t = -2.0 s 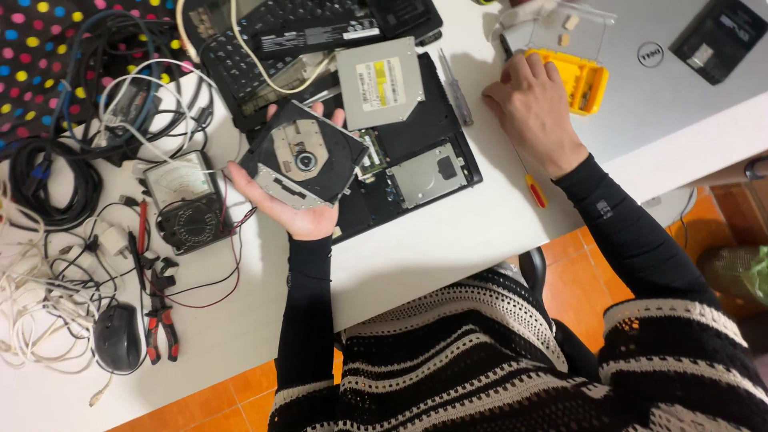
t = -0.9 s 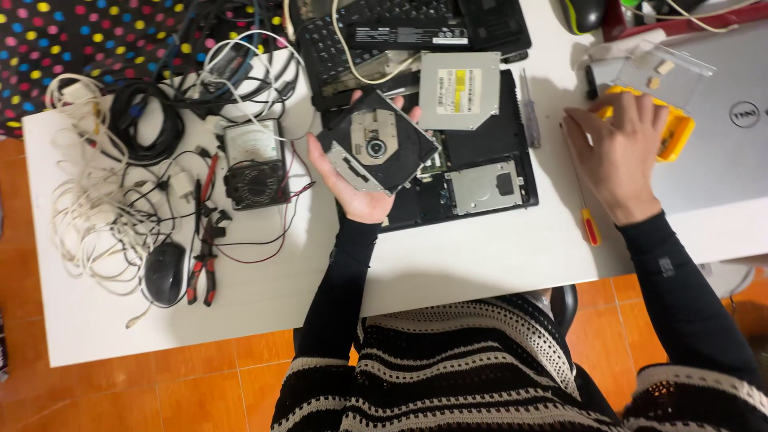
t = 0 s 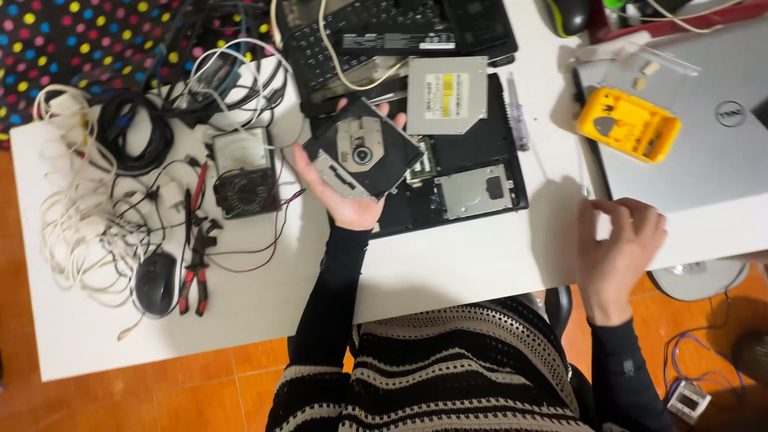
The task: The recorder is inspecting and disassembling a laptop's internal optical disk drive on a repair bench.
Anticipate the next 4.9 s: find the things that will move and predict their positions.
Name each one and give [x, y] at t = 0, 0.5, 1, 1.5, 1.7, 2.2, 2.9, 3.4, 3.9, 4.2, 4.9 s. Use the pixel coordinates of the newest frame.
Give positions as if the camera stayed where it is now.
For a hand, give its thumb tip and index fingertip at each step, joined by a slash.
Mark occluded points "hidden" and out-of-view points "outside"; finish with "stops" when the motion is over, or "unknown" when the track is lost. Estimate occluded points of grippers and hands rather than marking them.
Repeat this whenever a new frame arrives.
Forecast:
black and silver optical disc drive: [361, 151] [352, 151] [352, 152] [353, 151] [352, 150] [349, 149] [339, 148] [337, 147] [335, 144] [337, 147] [338, 151]
yellow and red screwdriver: [586, 192] [405, 244] [381, 235] [389, 231] [388, 230] [390, 229] [405, 228] [416, 239] [420, 232] [416, 233] [424, 230]
left hand: [291, 149]/[344, 101] [283, 152]/[329, 105] [285, 153]/[331, 107] [284, 154]/[332, 103] [284, 153]/[332, 102] [279, 154]/[326, 102] [270, 150]/[312, 95] [268, 150]/[304, 92] [266, 150]/[302, 92] [270, 150]/[304, 94] [270, 155]/[306, 99]
right hand: [590, 210]/[594, 212] [462, 252]/[472, 243] [461, 248]/[467, 241] [462, 248]/[468, 241] [461, 248]/[468, 241] [462, 247]/[466, 240] [466, 233]/[459, 226] [461, 244]/[461, 220] [477, 233]/[478, 209] [476, 233]/[471, 207] [478, 237]/[470, 215]

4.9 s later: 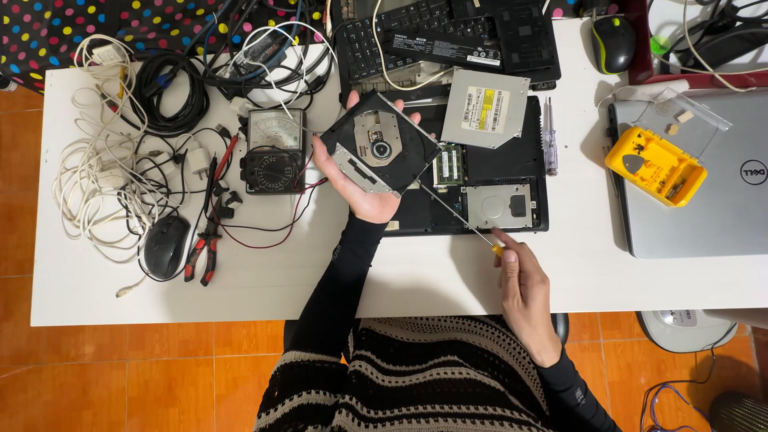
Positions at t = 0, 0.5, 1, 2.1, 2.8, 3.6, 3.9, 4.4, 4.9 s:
black and silver optical disc drive: [378, 146] [378, 145] [378, 146] [394, 151] [417, 163] [424, 164] [423, 165] [442, 154] [441, 156]
yellow and red screwdriver: [478, 233] [481, 229] [480, 231] [490, 236] [446, 189] [462, 197] [481, 185] [501, 170] [475, 170]
left hand: [312, 139]/[357, 90] [315, 140]/[358, 95] [310, 144]/[356, 96] [322, 143]/[382, 112] [346, 144]/[408, 123] [352, 146]/[418, 120] [352, 149]/[415, 121] [420, 159]/[445, 150] [456, 199]/[456, 189]
right hand: [499, 255]/[493, 232] [501, 255]/[502, 235] [501, 254]/[501, 232] [503, 263]/[504, 252] [445, 205]/[456, 185] [453, 215]/[439, 215] [464, 202]/[446, 206] [479, 188]/[480, 209] [473, 190]/[478, 204]

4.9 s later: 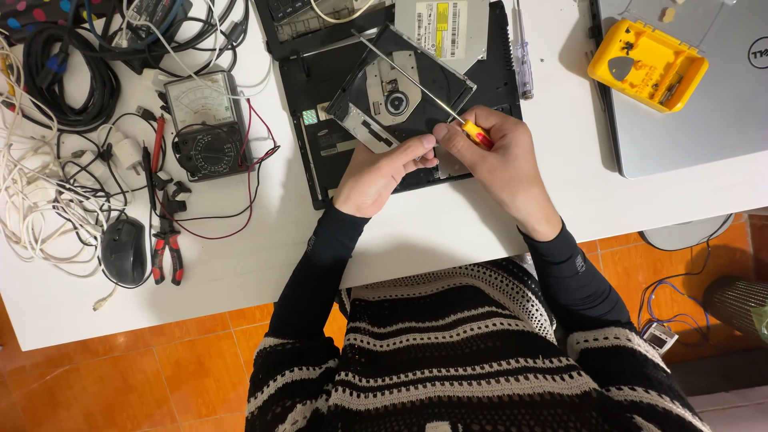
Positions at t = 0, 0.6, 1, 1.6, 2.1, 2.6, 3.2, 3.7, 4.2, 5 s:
black and silver optical disc drive: [400, 94] [347, 82] [352, 86] [341, 80] [305, 66] [271, 64] [259, 71] [259, 65] [273, 73] [323, 74]
yellow and red screwdriver: [442, 104] [511, 169] [507, 172] [507, 163] [501, 104] [461, 68] [436, 94] [426, 98] [447, 91] [395, 73]
left hand: [425, 143]/[424, 131] [381, 129]/[384, 121] [388, 137]/[390, 126] [391, 131]/[390, 118] [365, 108]/[361, 96] [328, 93]/[320, 76] [325, 98]/[316, 82] [322, 96]/[312, 78] [320, 100]/[311, 87] [345, 98]/[357, 98]
right hand: [442, 130]/[451, 146] [533, 178]/[533, 167] [527, 181]/[527, 171] [526, 178]/[525, 163] [523, 117]/[534, 95] [565, 60]/[526, 57] [487, 75]/[470, 65] [453, 114]/[440, 98] [468, 112]/[487, 91] [433, 68]/outside

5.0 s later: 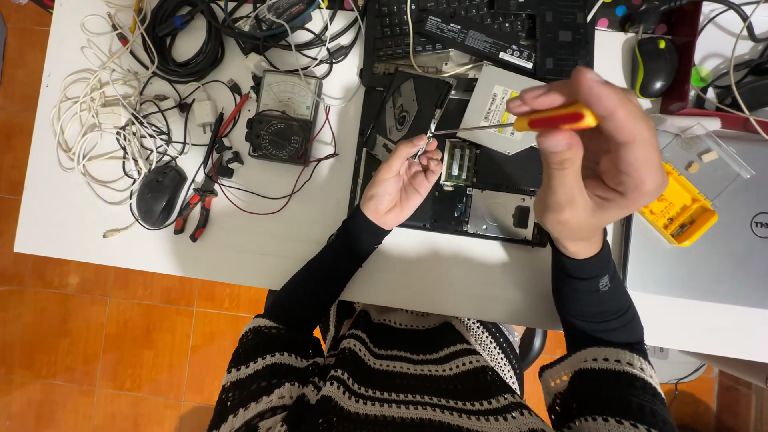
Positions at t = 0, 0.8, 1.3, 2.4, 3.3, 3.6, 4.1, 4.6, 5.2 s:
black and silver optical disc drive: [408, 114] [409, 114] [409, 111] [409, 112] [410, 110] [410, 110] [409, 110] [410, 111] [424, 107]
yellow and red screwdriver: [510, 125] [517, 126] [517, 118] [526, 112] [527, 109] [527, 111] [536, 105] [557, 104] outside
right hand: [545, 130]/[580, 75] [518, 154]/[576, 99] [554, 130]/[595, 62] [580, 107]/[607, 51] [577, 109]/[614, 48] [567, 106]/[605, 59] [577, 97]/[613, 60] [605, 97]/[650, 58] outside

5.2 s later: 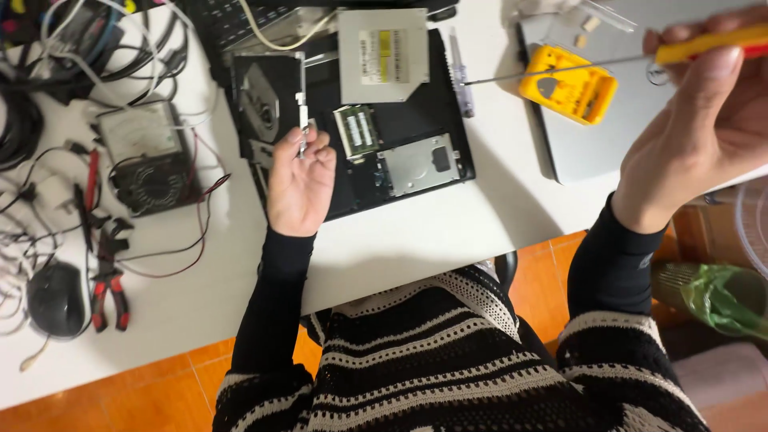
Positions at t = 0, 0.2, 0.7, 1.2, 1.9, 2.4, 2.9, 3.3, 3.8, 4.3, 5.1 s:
yellow and red screwdriver: [636, 59] [641, 113] [566, 136] [523, 155] [514, 168] stops
left hand: [296, 135]/[301, 135] [302, 131]/[305, 133] [303, 129]/[307, 132] [294, 128]/[299, 131] [296, 128]/[298, 128] [288, 133]/[293, 134] [291, 135]/[295, 136] [288, 135]/[293, 137] [290, 135]/[294, 136] [290, 137]/[295, 138] [310, 145]/[316, 145]
right hand: [725, 48]/[704, 34] [698, 118]/[718, 115] [585, 160]/[603, 162] [538, 183]/[543, 170] [504, 103]/[508, 96] [492, 96]/[500, 97] [493, 101]/[495, 98] [495, 102]/[499, 96] [488, 93]/[499, 93] [487, 89]/[499, 88] [489, 105]/[489, 97]

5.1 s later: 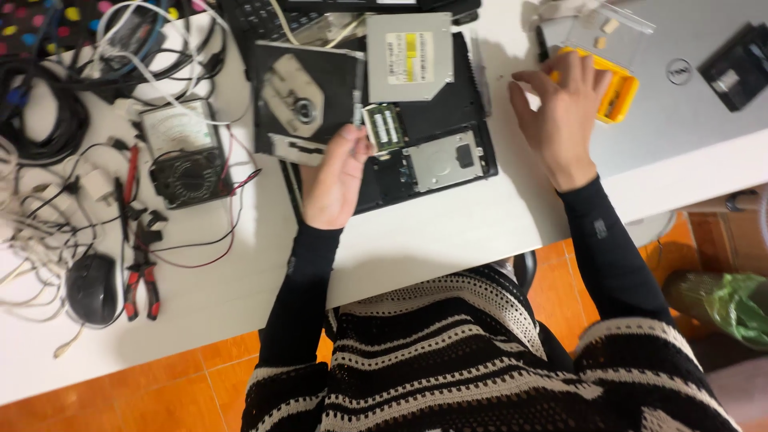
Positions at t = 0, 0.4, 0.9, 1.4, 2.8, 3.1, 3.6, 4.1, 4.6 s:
black and silver optical disc drive: [308, 103] [337, 109] [349, 112] [360, 114] [340, 134] [338, 140] [313, 165] [288, 251] [296, 267]
left hand: [344, 134]/[349, 134] [376, 145]/[384, 142] [387, 156]/[386, 145] [368, 150]/[389, 148] [388, 185]/[377, 148] [389, 189]/[383, 167] [373, 221]/[365, 179] [321, 257]/[333, 255] [297, 263]/[337, 291]
right hand: [517, 94]/[517, 86] [406, 157]/[417, 134] [405, 160]/[414, 146] [405, 163]/[418, 150] [404, 185]/[414, 172] [407, 186]/[414, 174] [393, 213]/[410, 203] [371, 264]/[391, 249] [375, 289]/[382, 278]

